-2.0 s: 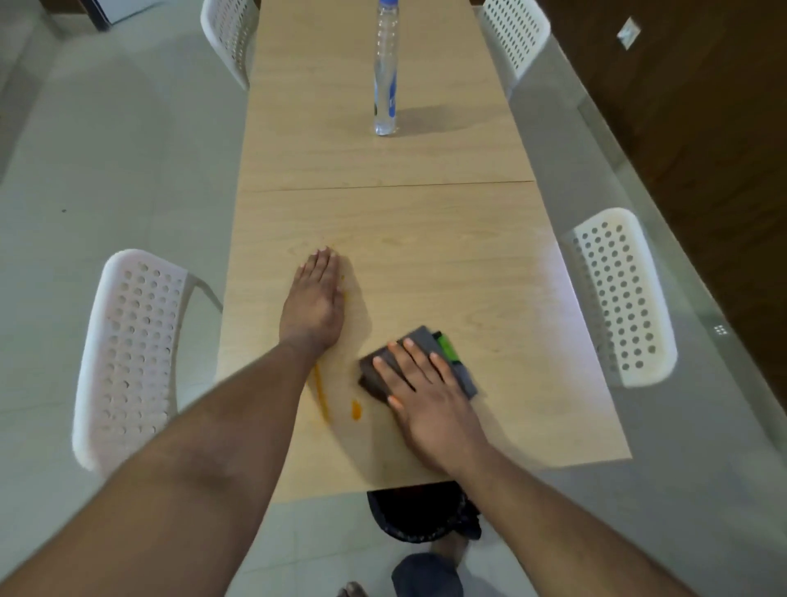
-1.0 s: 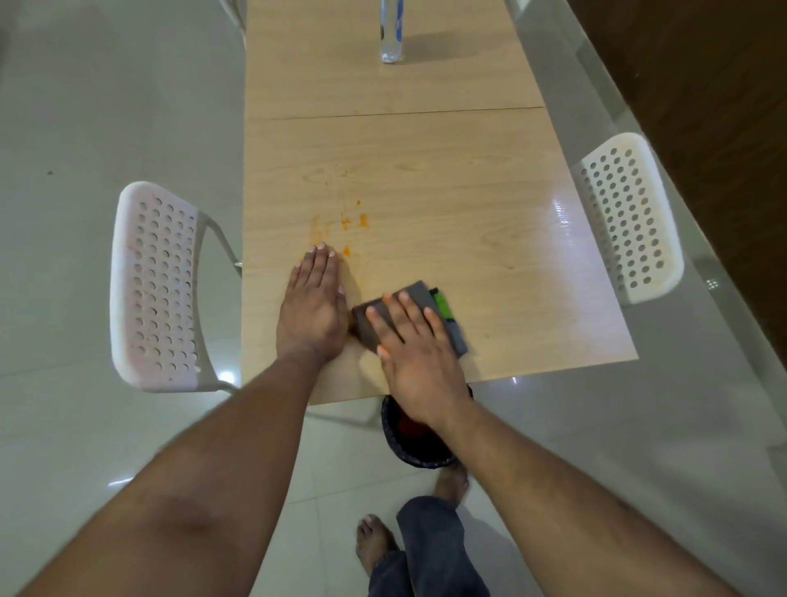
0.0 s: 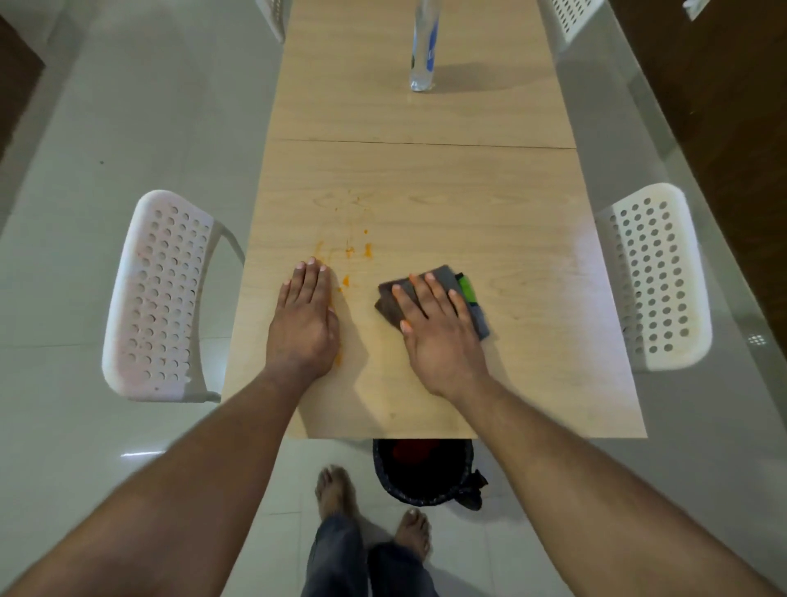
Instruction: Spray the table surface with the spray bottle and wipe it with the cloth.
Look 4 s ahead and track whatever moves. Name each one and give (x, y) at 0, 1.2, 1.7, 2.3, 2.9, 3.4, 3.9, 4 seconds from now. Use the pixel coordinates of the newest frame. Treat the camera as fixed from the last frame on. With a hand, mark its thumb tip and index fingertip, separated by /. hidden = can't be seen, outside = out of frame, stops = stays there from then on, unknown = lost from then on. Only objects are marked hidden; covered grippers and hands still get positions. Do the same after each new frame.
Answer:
grey and green cloth: (433, 303) (411, 167) (405, 223) (385, 296) (400, 344) (365, 388) (344, 336) (348, 334)
left hand: (328, 305)/(319, 266) (319, 199)/(312, 168) (313, 202)/(310, 169) (301, 245)/(303, 218) (292, 310)/(295, 273) (287, 309)/(292, 274) (284, 297)/(282, 268) (327, 312)/(325, 275)
right hand: (407, 323)/(403, 285) (386, 174)/(387, 151) (381, 237)/(375, 206) (357, 318)/(351, 280) (366, 373)/(372, 324) (339, 407)/(342, 353) (399, 313)/(411, 287) (407, 308)/(415, 280)

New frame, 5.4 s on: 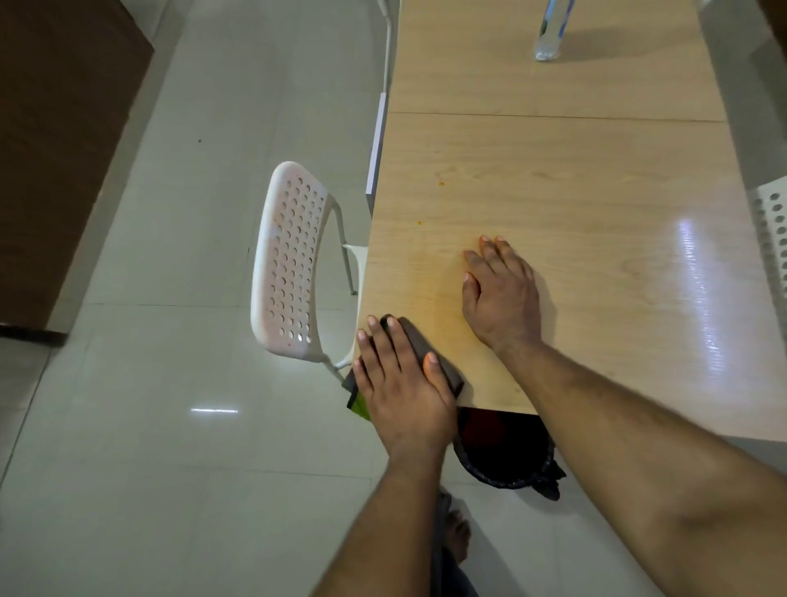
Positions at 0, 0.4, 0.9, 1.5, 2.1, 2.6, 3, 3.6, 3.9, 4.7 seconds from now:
grey and green cloth: (402, 368) (395, 361) (394, 235) (397, 166) (399, 132) (399, 150) (427, 197) (428, 225) (400, 201) (439, 299)
left hand: (421, 358)/(381, 327) (412, 344)/(368, 320) (417, 226)/(392, 199) (418, 152)/(399, 129) (418, 118)/(400, 97) (423, 142)/(412, 111) (457, 190)/(455, 154) (459, 220)/(449, 181) (425, 187)/(407, 160) (471, 296)/(451, 254)
right hand: (470, 275)/(473, 252) (472, 277)/(475, 253) (469, 274)/(474, 253) (476, 198)/(482, 181) (477, 195)/(482, 179) (485, 193)/(490, 176) (500, 194)/(509, 177) (515, 190)/(514, 175) (533, 260)/(530, 241) (530, 260)/(530, 237)

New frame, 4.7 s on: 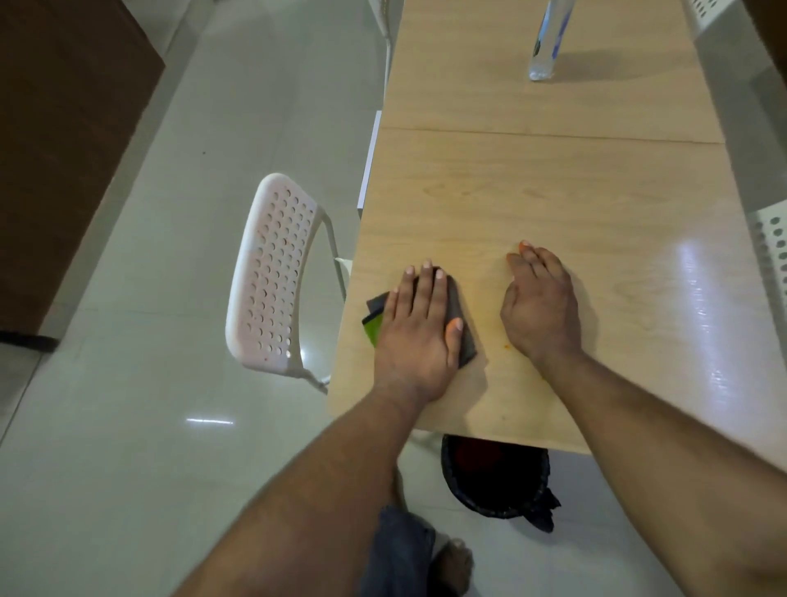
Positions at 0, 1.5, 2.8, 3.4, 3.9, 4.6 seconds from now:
grey and green cloth: (421, 320) (467, 247) (430, 368) (452, 394) (541, 391) (550, 276)
left hand: (453, 317)/(434, 273) (503, 249)/(498, 210) (465, 365)/(448, 317) (484, 390)/(455, 341) (583, 392)/(560, 337) (588, 273)/(576, 231)
right hand: (516, 282)/(518, 257) (563, 248)/(564, 230) (624, 334)/(608, 306) (623, 335)/(608, 307) (624, 337)/(608, 308) (632, 263)/(630, 240)

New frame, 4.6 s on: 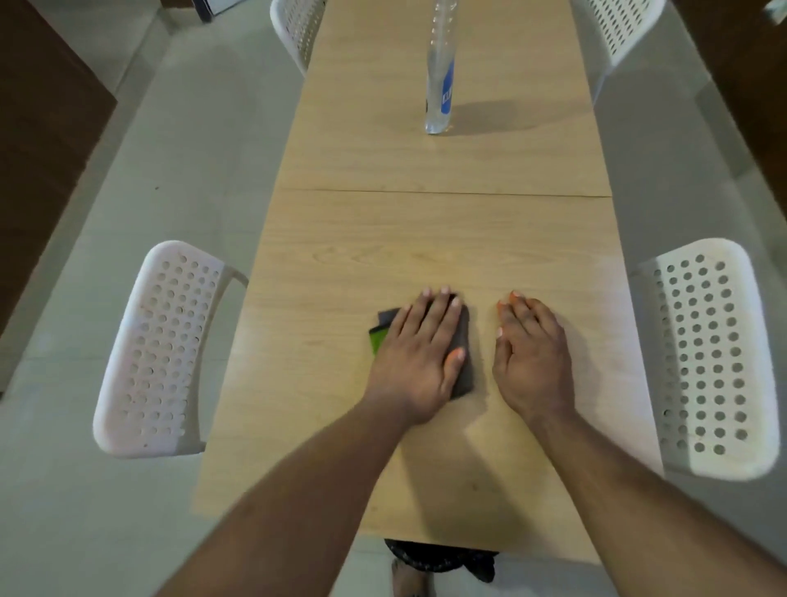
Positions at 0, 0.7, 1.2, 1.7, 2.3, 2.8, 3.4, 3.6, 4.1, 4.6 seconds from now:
grey and green cloth: (423, 348) (413, 383) (459, 457) (394, 475) (476, 413) (529, 486) (604, 535) (606, 495) (662, 574) outside
left hand: (458, 346)/(450, 299) (448, 386)/(439, 335) (500, 458)/(478, 399) (426, 462)/(382, 418) (515, 405)/(476, 356) (568, 490)/(547, 428) (649, 546)/(631, 478) (657, 504)/(630, 434) outside/(715, 534) outside
right hand: (507, 330)/(511, 302) (529, 336)/(522, 309) (530, 400)/(523, 364) (565, 448)/(558, 401) (629, 460)/(630, 418) (663, 469)/(647, 421) (730, 498)/(653, 454) (742, 550)/(665, 495) outside/(694, 565) outside

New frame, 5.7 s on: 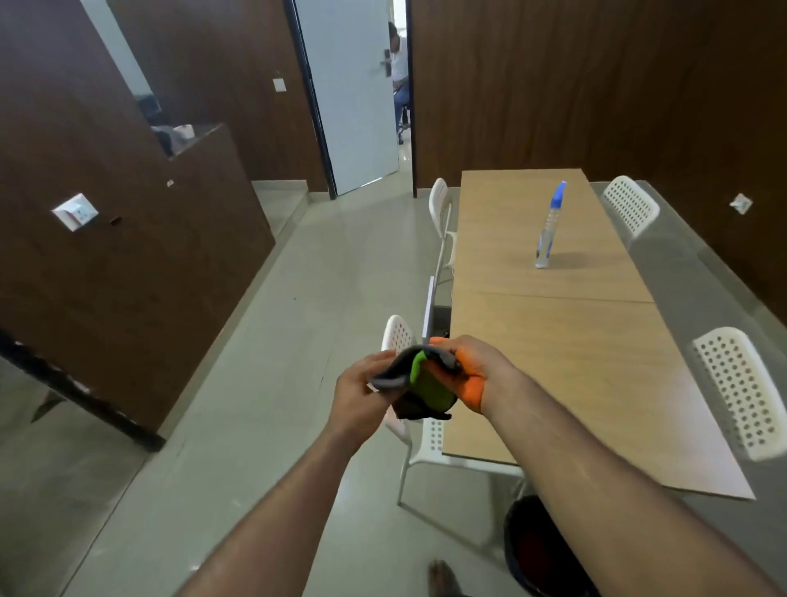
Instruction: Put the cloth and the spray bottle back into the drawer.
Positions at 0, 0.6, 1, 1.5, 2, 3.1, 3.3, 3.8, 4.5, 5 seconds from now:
grey and green cloth: (419, 382) (332, 295) (320, 269) (346, 245) (401, 216) (432, 265) (431, 269) (428, 268) (425, 285) (423, 285)
white drawer with metal handle: hidden (467, 281) (467, 281) (467, 281) (467, 281) (458, 287) (457, 288) (444, 272) (430, 268) (426, 263)
left hand: (413, 381)/(405, 355) (329, 256)/(327, 274) (303, 250)/(315, 246) (328, 237)/(346, 227) (396, 200)/(400, 204) (435, 255)/(449, 260) (435, 260)/(448, 264) (421, 249)/(425, 256) (408, 252)/(433, 253) (409, 251)/(433, 252)
right hand: (426, 355)/(424, 351) (333, 275)/(335, 276) (321, 255)/(325, 254) (338, 242)/(358, 224) (401, 205)/(408, 207) (427, 245)/(437, 254) (426, 248)/(436, 258) (425, 248)/(435, 257) (427, 268)/(432, 274) (420, 267)/(436, 268)

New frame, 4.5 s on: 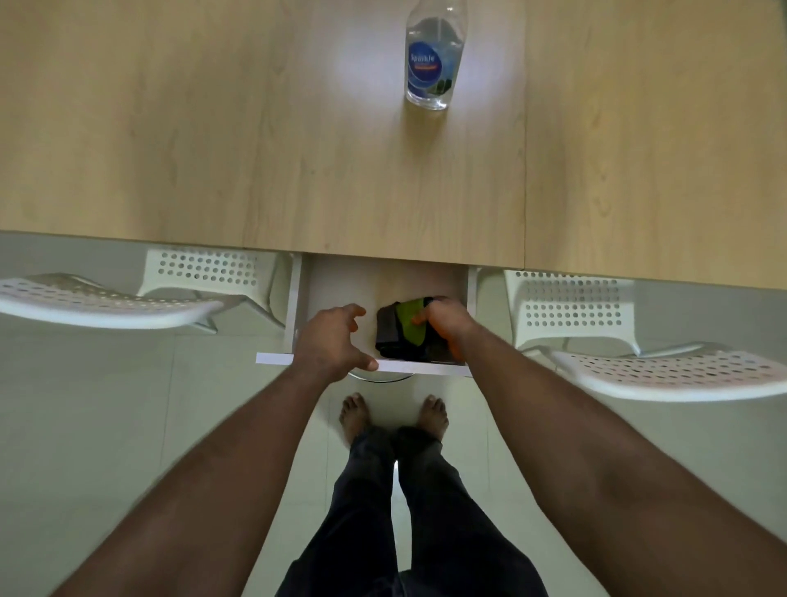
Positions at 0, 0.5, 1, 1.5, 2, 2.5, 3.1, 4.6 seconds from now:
clear spray bottle with blue trigger: (435, 34) (435, 34) (435, 34) (435, 34) (435, 34) (436, 33) (393, 235) (334, 296)
left hand: (379, 369)/(362, 310) (380, 366)/(360, 309) (379, 368)/(359, 317) (372, 265)/(355, 220) (389, 214)/(365, 138) (389, 212)/(368, 135) (336, 315)/(307, 240) (310, 368)/(293, 302)
right hand: (413, 321)/(417, 312) (398, 340)/(392, 305) (406, 344)/(402, 307) (404, 233)/(415, 219) (426, 90)/(466, 57) (423, 80)/(443, 61) (374, 285)/(392, 259) (332, 313)/(352, 312)

